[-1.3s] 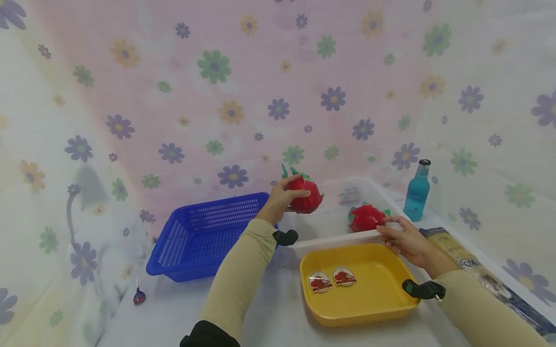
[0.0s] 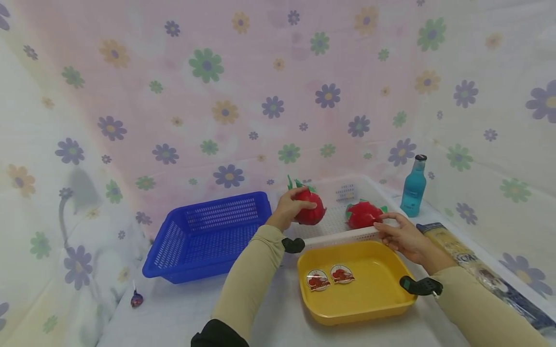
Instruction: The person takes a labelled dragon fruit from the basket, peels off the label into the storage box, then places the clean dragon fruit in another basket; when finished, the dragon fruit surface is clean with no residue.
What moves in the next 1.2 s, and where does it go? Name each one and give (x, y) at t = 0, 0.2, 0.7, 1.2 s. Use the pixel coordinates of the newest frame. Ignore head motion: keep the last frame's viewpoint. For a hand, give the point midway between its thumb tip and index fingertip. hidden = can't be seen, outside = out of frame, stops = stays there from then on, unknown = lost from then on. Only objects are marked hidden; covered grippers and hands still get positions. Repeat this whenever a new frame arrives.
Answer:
red dragon fruit: (308, 207) (309, 208) (311, 212) (327, 219)

